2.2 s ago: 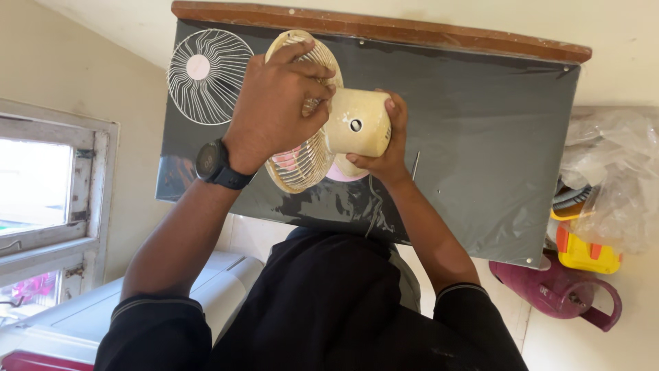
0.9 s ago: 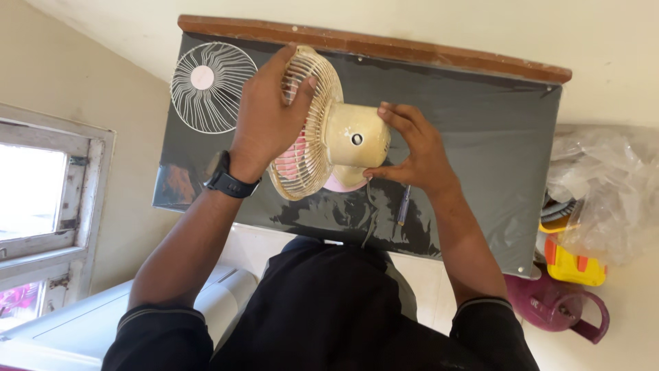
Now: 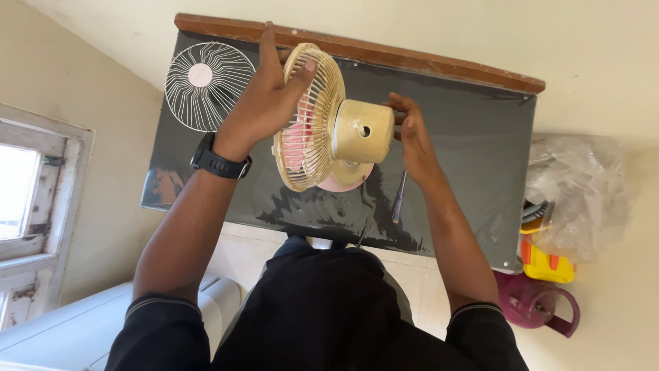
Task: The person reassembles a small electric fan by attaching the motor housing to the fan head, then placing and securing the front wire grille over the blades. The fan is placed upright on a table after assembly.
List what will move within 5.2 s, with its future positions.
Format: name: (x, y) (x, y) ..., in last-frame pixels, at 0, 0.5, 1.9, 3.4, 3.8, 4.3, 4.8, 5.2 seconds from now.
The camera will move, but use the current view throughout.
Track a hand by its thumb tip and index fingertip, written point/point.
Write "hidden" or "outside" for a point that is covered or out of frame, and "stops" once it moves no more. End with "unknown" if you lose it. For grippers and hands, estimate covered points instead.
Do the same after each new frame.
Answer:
small cream fan with pink blades: (329, 128) (339, 127) (340, 123) (369, 129) (364, 131) (383, 126) (322, 106) (320, 104)
white wire front fan grille: (208, 85) (208, 85) (208, 85) (211, 96) (217, 127) (234, 162) (247, 134) (252, 140)
left hand: (310, 69)/(266, 28) (321, 85)/(299, 42) (292, 72)/(289, 45) (240, 122)/(199, 81) (242, 157)/(209, 121) (227, 185)/(234, 169) (261, 164)/(242, 140) (272, 167)/(259, 138)
right hand: (411, 119)/(391, 96) (400, 121)/(397, 100) (405, 103)/(395, 98) (356, 135)/(361, 128) (355, 126)/(361, 118) (360, 124)/(371, 111) (350, 179)/(397, 119) (311, 121)/(317, 81)

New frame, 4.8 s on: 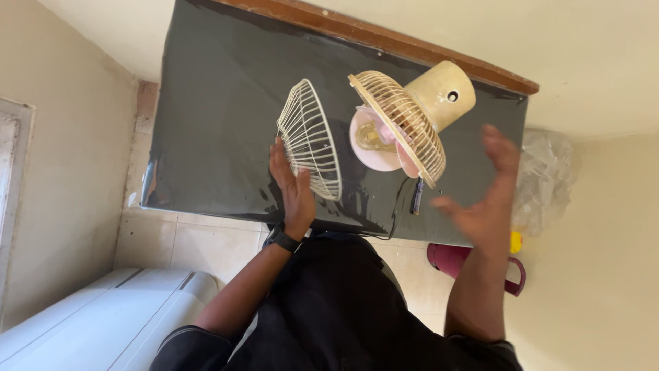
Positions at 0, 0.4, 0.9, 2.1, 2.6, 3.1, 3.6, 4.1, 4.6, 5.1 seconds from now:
small cream fan with pink blades: (408, 122) (405, 119) (413, 119) (403, 122) (396, 116) (397, 120) (409, 132) (432, 145) (429, 149) (453, 146)
white wire front fan grille: (310, 141) (331, 152) (343, 130) (270, 122) (259, 136) stops
left hand: (303, 168)/(279, 140) (323, 174)/(306, 141) (344, 163)/(324, 125) (250, 143)/(257, 141) (293, 207)/(287, 208) (373, 167)/(365, 115) (389, 173)/(366, 128) (398, 180)/(370, 143) stops
right hand: (435, 199)/(496, 147) (408, 140)/(427, 101) (441, 120)/(452, 85) (397, 146)/(419, 108) (390, 145)/(409, 106) (396, 153)/(418, 116) (426, 159)/(444, 128) (487, 156)/(494, 134) (474, 188)/(484, 152) (554, 141)/(540, 121)

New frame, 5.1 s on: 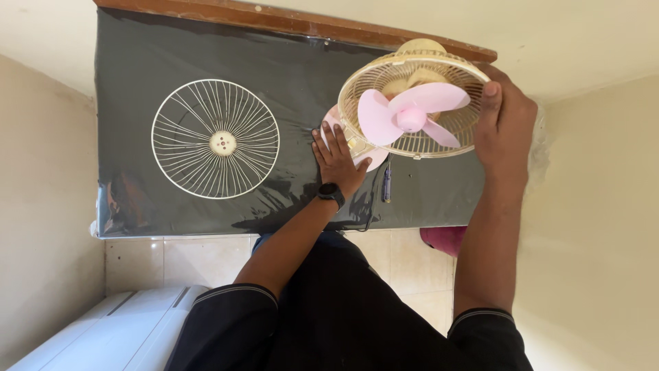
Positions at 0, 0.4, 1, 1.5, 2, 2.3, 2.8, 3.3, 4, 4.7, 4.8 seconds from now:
white wire front fan grille: (216, 139) (216, 139) (216, 139) (213, 135) (284, 215) (373, 191) (416, 144) (420, 137) (419, 132) (419, 131) (423, 127)
left hand: (369, 158)/(335, 126) (369, 158)/(334, 125) (271, 160)/(250, 134) (162, 149)/(171, 150) (204, 175)/(199, 204) (309, 176)/(309, 138) (362, 135)/(338, 91) (361, 129)/(340, 85) (357, 119)/(338, 79) stops
right hand: (490, 81)/(479, 67) (494, 102)/(484, 77) (510, 171)/(516, 166) (311, 168)/(312, 149) (347, 219)/(334, 219) (438, 210)/(429, 211) (485, 159)/(499, 148) (491, 149)/(495, 123) (488, 146)/(484, 127) (496, 140)/(493, 114) (497, 134)/(489, 109)

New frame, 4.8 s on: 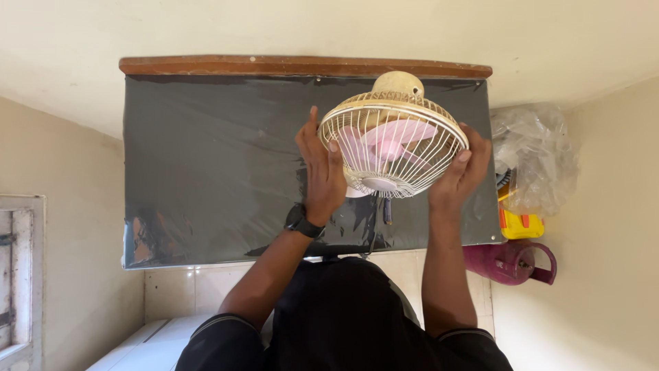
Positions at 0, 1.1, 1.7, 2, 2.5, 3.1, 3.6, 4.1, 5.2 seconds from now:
small cream fan with pink blades: (391, 132) (384, 133) (386, 130) (383, 132) (384, 131) (386, 132) (385, 133) (377, 130) (377, 130)
white wire front fan grille: (391, 153) (377, 156) (374, 150) (375, 151) (376, 149) (375, 152) (375, 152) (366, 141) (356, 146)
left hand: (331, 146)/(317, 116) (327, 142)/(316, 122) (339, 159)/(314, 127) (354, 172)/(311, 132) (349, 173)/(311, 135) (335, 148)/(311, 117) (343, 151)/(324, 138) (407, 190)/(346, 144) (384, 193)/(325, 143)
right hand: (466, 152)/(461, 128) (443, 129)/(438, 110) (443, 115)/(445, 103) (444, 116)/(437, 95) (440, 117)/(437, 95) (450, 117)/(438, 94) (438, 128)/(430, 101) (446, 122)/(435, 90) (467, 120)/(431, 105)

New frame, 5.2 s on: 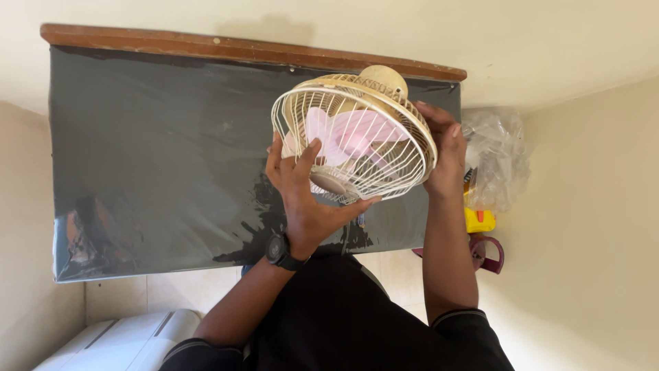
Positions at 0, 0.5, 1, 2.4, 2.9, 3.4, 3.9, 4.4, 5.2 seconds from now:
small cream fan with pink blades: (362, 128) (364, 125) (362, 126) (339, 123) (337, 124) (336, 126) (342, 128) (335, 130) (331, 137)
white wire front fan grille: (348, 146) (358, 141) (357, 140) (345, 135) (342, 132) (342, 135) (346, 138) (343, 139) (347, 144)
left hand: (372, 197)/(315, 141) (381, 195)/(329, 137) (384, 190)/(328, 135) (384, 183)/(331, 131) (383, 181)/(329, 126) (382, 181)/(329, 128) (382, 185)/(333, 128) (384, 189)/(335, 130) (388, 196)/(329, 138)
right hand: (459, 127)/(421, 107) (444, 123)/(421, 107) (440, 118)/(420, 103) (412, 95)/(408, 87) (400, 101)/(395, 77) (399, 105)/(392, 86) (406, 106)/(397, 89) (362, 89)/(363, 76) (344, 80)/(349, 70)

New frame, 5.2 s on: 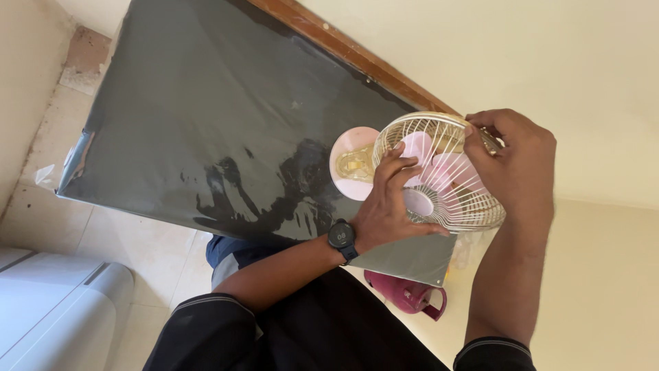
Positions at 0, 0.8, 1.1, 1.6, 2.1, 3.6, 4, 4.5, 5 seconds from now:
small cream fan with pink blades: (426, 167) (420, 176) (421, 176) (421, 177) (422, 176) (427, 175) (426, 180) (419, 186) (418, 190)
white wire front fan grille: (436, 178) (429, 187) (431, 188) (430, 188) (432, 189) (435, 187) (435, 194) (430, 201) (429, 202)
left hand: (443, 236)/(419, 166) (409, 199)/(362, 147) (409, 200)/(373, 149) (407, 202)/(371, 151) (406, 204)/(372, 152) (376, 157)/(376, 152) (373, 166)/(372, 162) (368, 175)/(368, 169) (367, 185)/(354, 177)
right hand: (467, 124)/(473, 117) (448, 125)/(452, 121) (448, 126)/(451, 120) (439, 130)/(446, 122) (442, 126)/(450, 123) (441, 127)/(445, 125) (444, 131)/(444, 127) (424, 164)/(417, 148) (426, 155)/(419, 141)

